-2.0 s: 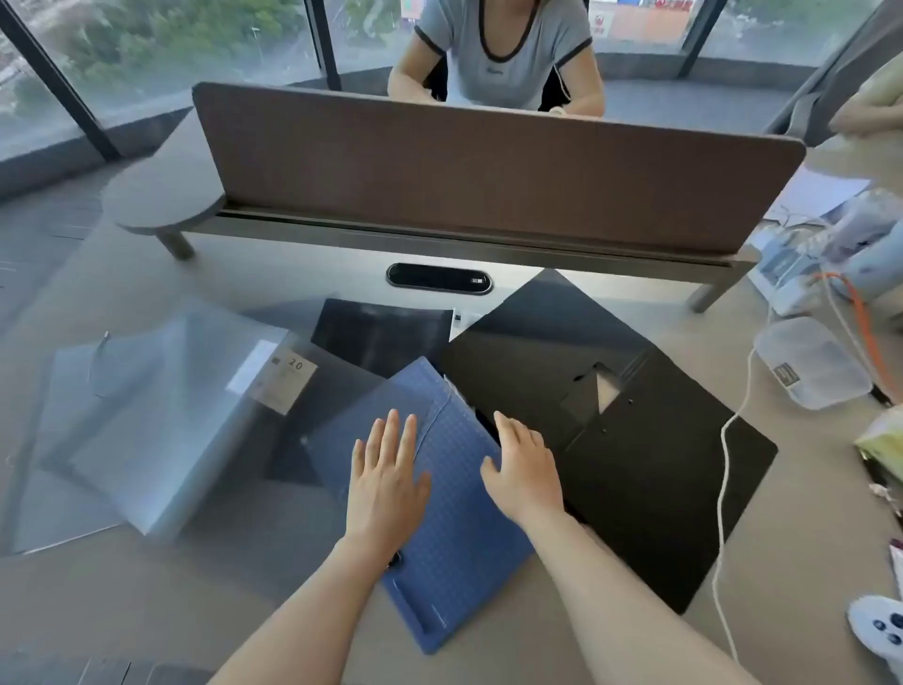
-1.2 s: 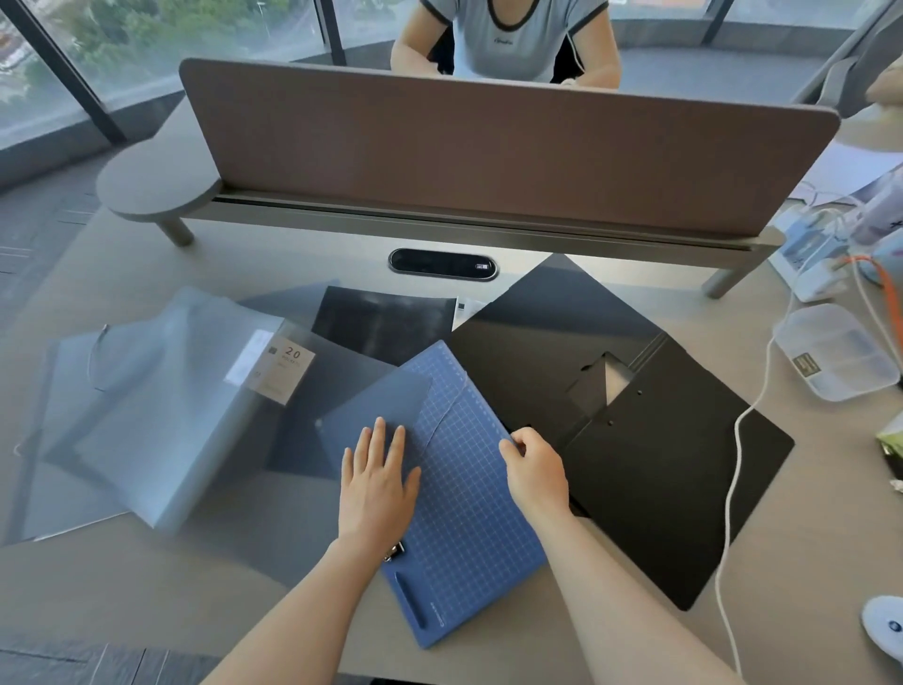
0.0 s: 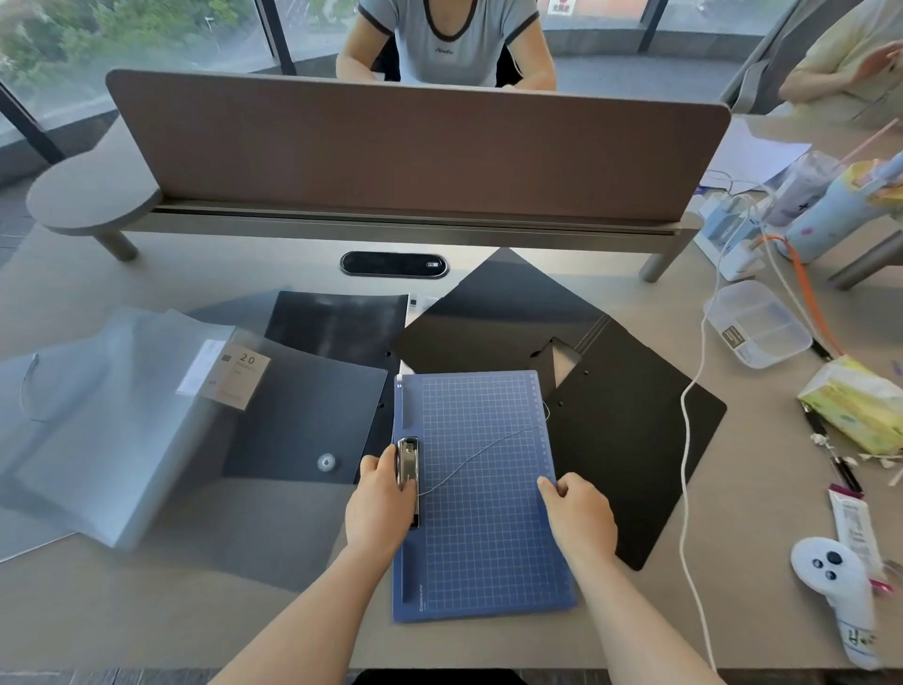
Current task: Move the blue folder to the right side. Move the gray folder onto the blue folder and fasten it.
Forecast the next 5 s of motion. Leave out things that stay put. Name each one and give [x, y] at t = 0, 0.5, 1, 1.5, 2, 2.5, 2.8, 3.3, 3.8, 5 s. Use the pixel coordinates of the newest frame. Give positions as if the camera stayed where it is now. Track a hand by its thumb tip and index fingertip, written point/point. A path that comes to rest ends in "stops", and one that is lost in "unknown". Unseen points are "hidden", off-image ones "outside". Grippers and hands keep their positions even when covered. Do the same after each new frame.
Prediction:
translucent gray folder: [181, 435] [181, 435] [181, 435] [181, 435] [178, 434] [175, 437] [185, 433] [231, 362] [244, 352] [306, 480]
left hand: [405, 479]/[399, 458] [396, 463]/[393, 447] [312, 468]/[288, 440] [220, 440]/[171, 410] [216, 446]/[173, 417] [209, 441]/[170, 416] [189, 425]/[151, 413] [143, 358]/[124, 337] [153, 358]/[146, 342] [255, 476]/[250, 476]
right hand: [544, 477]/[554, 503] [529, 461]/[534, 468] [389, 451]/[387, 426] [352, 442]/[368, 439] [349, 439]/[356, 436] [345, 433]/[346, 414] [350, 390]/[331, 370] [354, 312]/[329, 289] [367, 286]/[348, 272] [383, 466]/[391, 476]

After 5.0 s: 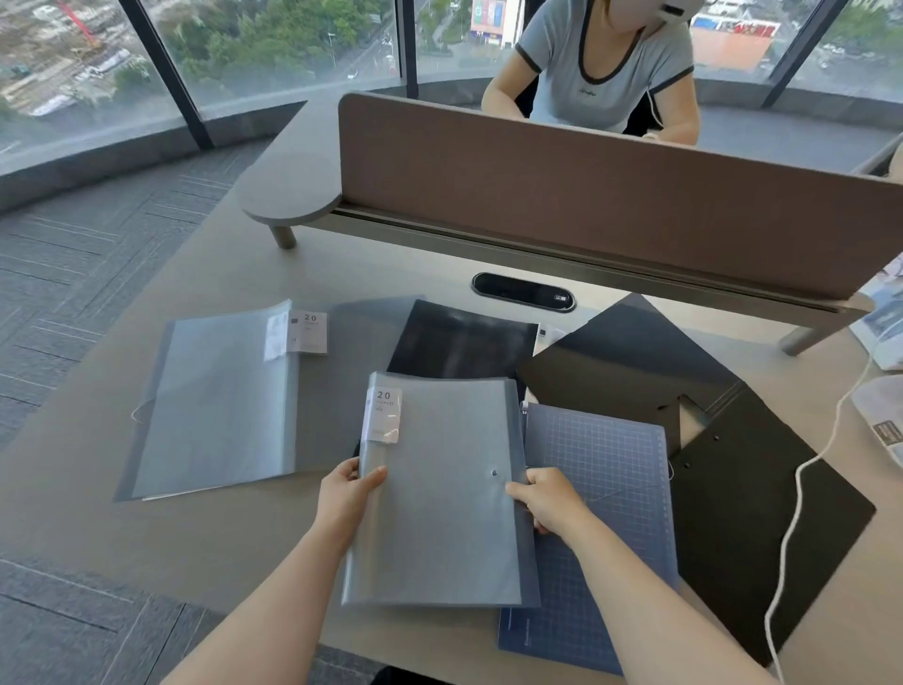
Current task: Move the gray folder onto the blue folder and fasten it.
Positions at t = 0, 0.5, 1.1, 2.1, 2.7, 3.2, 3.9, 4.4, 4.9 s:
translucent gray folder: [442, 487] [435, 484] [435, 484] [432, 483] [432, 484] [431, 486] [417, 473] [514, 489] [567, 527]
left hand: [388, 471]/[378, 469] [446, 489]/[438, 436] [468, 503]/[466, 447] [467, 501]/[464, 446] [459, 496]/[452, 443] [386, 453]/[349, 448] [361, 420]/[361, 416] [459, 435]/[459, 426] [513, 482]/[529, 464]
right hand: [507, 489]/[518, 502] [514, 500]/[531, 505] [506, 462]/[504, 471] [495, 475]/[504, 485] [496, 442]/[501, 443] [522, 464]/[512, 474] [507, 443]/[513, 437] [594, 466]/[587, 461] [637, 500]/[645, 498]

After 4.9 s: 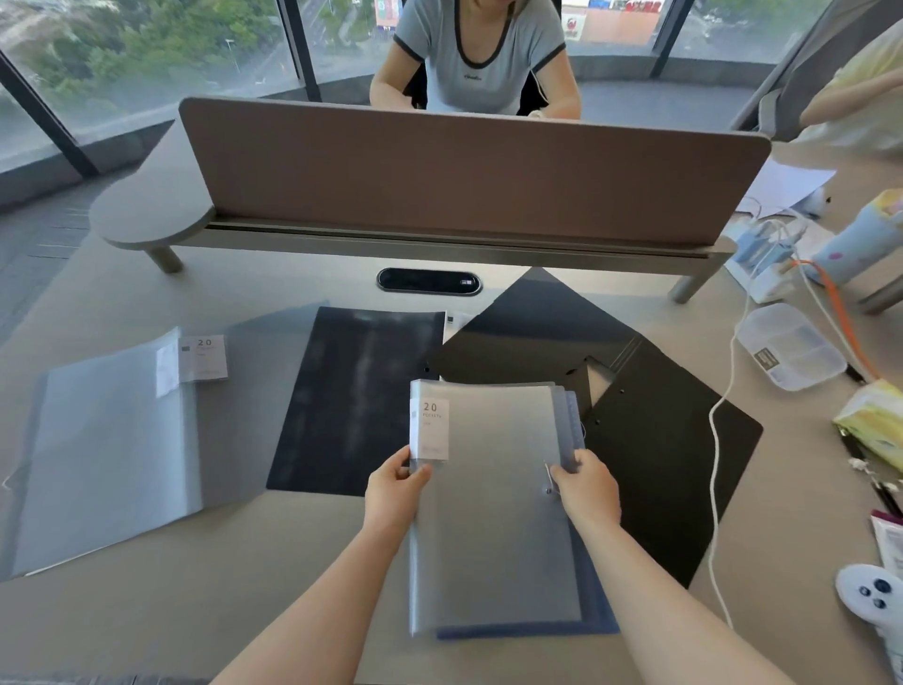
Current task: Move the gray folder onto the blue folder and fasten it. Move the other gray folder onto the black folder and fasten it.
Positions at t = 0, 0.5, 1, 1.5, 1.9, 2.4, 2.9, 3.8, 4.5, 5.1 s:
translucent gray folder: [494, 504] [504, 506] [502, 487] stops
translucent gray folder: [181, 427] [181, 427] [181, 427] [181, 427] [181, 427] [195, 423] [191, 424] [113, 409] [168, 347] [282, 438]
left hand: [428, 472]/[439, 451] [425, 469]/[408, 451] [284, 480]/[277, 469] [199, 462]/[160, 446] [209, 422]/[158, 402] [205, 421]/[156, 403] [199, 419]/[140, 406] [110, 392]/[111, 384] [94, 325]/[90, 328] [182, 419]/[187, 411]
right hand: [553, 464]/[562, 461] [547, 462]/[567, 442] [378, 449]/[370, 434] [247, 432]/[242, 399] [194, 383]/[197, 345] [178, 354]/[182, 319] [156, 338]/[161, 312] [43, 321]/[23, 279] [286, 322]/[318, 294] [344, 393]/[345, 401]

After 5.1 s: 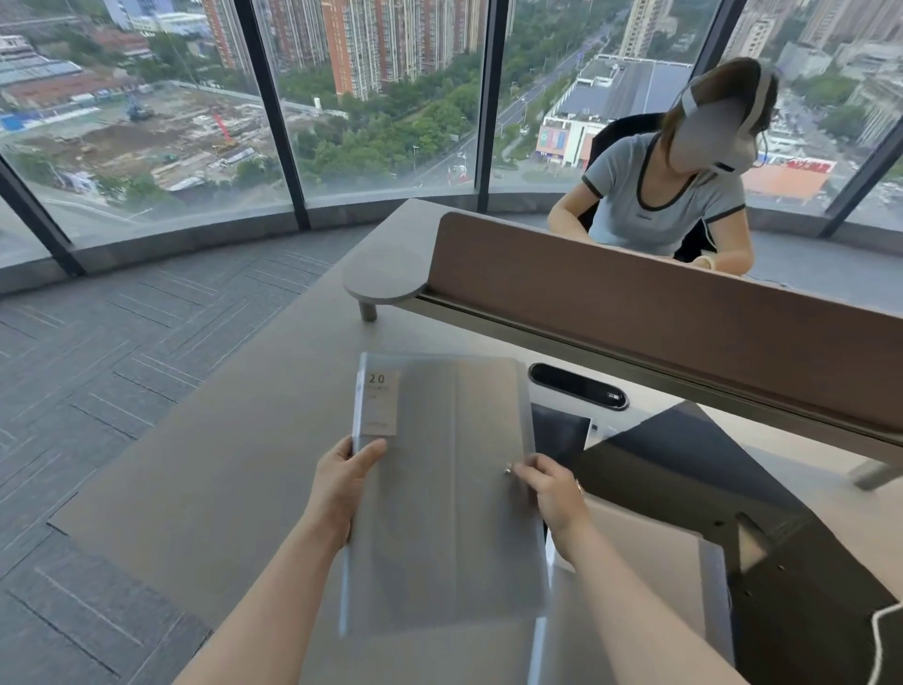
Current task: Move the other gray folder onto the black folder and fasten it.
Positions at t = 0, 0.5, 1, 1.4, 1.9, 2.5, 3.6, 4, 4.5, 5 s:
translucent gray folder: [444, 490] [402, 562] [398, 573] [394, 570] [398, 565] [396, 566] [396, 564] [396, 570] [396, 567] [413, 529]
left hand: [384, 447]/[388, 442] [352, 519]/[343, 526] [357, 543]/[330, 521] [413, 565]/[405, 515] [435, 567]/[430, 517] [432, 561]/[428, 519] [432, 568]/[427, 519] [363, 546]/[321, 502] [359, 518]/[343, 532] [368, 479]/[367, 477]
right hand: [510, 470]/[512, 477] [459, 538]/[471, 543] [449, 549]/[471, 566] [467, 570]/[485, 573] [482, 536]/[483, 547] [435, 549]/[435, 557] [451, 521]/[460, 529] [484, 536]/[484, 538] [484, 559]/[491, 546] [488, 498]/[483, 510]

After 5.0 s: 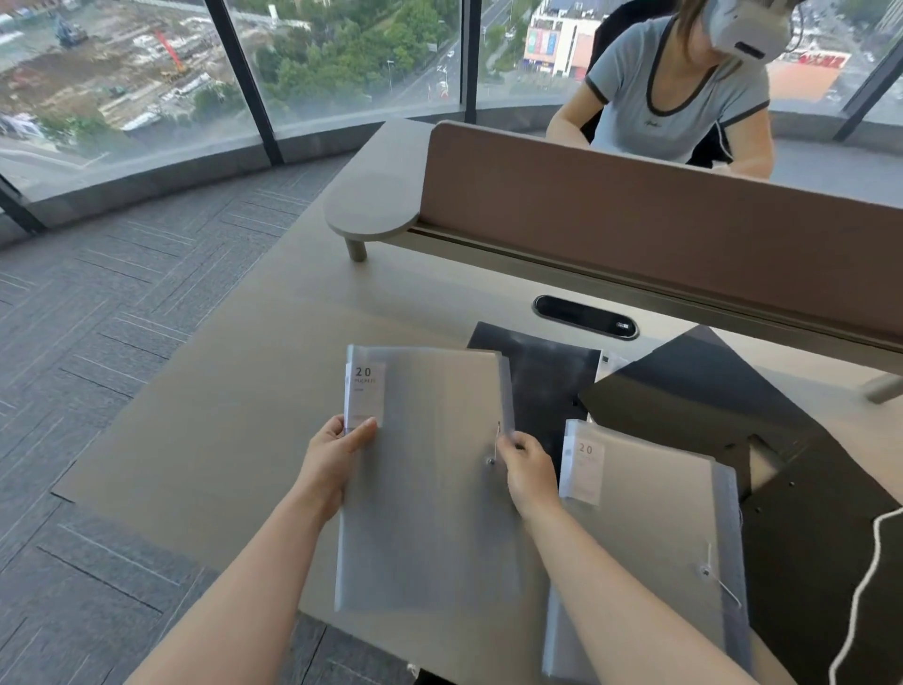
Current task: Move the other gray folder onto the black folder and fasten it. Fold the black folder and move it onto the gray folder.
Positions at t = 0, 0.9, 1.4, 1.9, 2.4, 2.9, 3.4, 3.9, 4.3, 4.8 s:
translucent gray folder: [427, 473] [635, 560] [636, 569] [636, 568] [561, 541] [469, 515] [470, 521] [460, 493] stops
left hand: [376, 426]/[375, 424] [591, 488]/[571, 509] [605, 500]/[570, 473] [605, 504]/[586, 517] [532, 474]/[509, 478] [435, 459]/[425, 467] [443, 431]/[420, 407] [647, 454]/[645, 435] [756, 517]/[736, 469] [764, 522]/[740, 458]
right hand: [502, 437]/[497, 448] [727, 546]/[723, 545] [726, 552]/[742, 556] [716, 551]/[725, 565] [642, 507]/[654, 518] [552, 490]/[559, 496] [578, 479]/[581, 480] [731, 476]/[731, 460] [814, 478]/[834, 451] [820, 449]/[836, 428]

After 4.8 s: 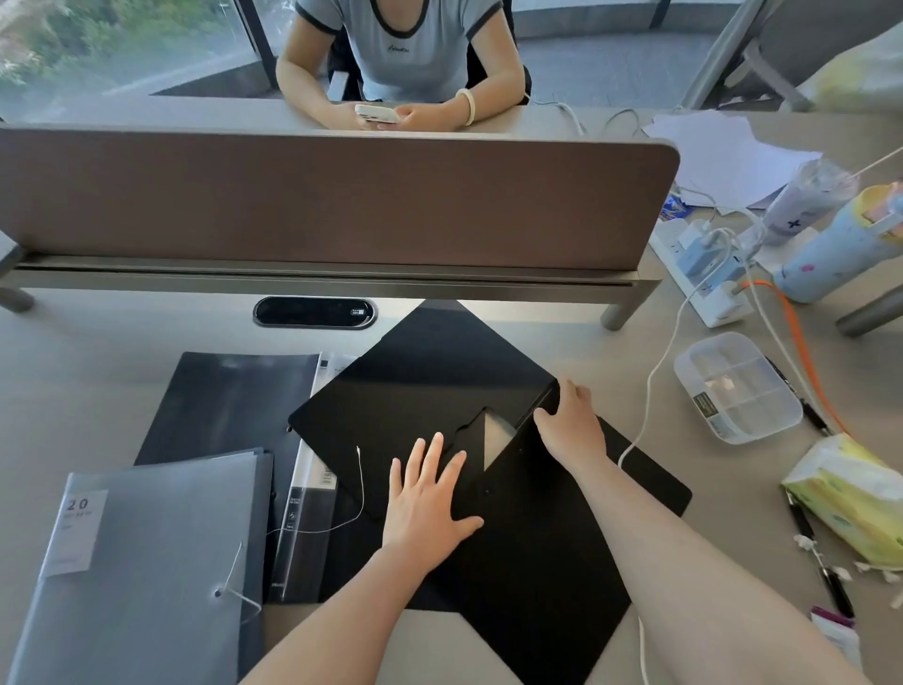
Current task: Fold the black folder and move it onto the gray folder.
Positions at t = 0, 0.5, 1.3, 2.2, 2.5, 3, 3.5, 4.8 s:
black folder: [494, 466] [486, 455] [352, 485] [165, 523] [150, 594] [144, 621] [148, 623] [163, 574]
left hand: [481, 510]/[461, 443] [475, 483]/[428, 410] [336, 466]/[346, 436] [27, 524]/[44, 500] [27, 589]/[38, 567] [52, 597]/[25, 577] [57, 593]/[6, 574] [314, 463]/[297, 417]
right hand: [538, 407]/[559, 376] [531, 351]/[546, 353] [380, 304]/[396, 299] [268, 459]/[268, 442] [232, 531]/[244, 514] [220, 560]/[242, 564] [222, 557]/[250, 558] [325, 384]/[336, 343]

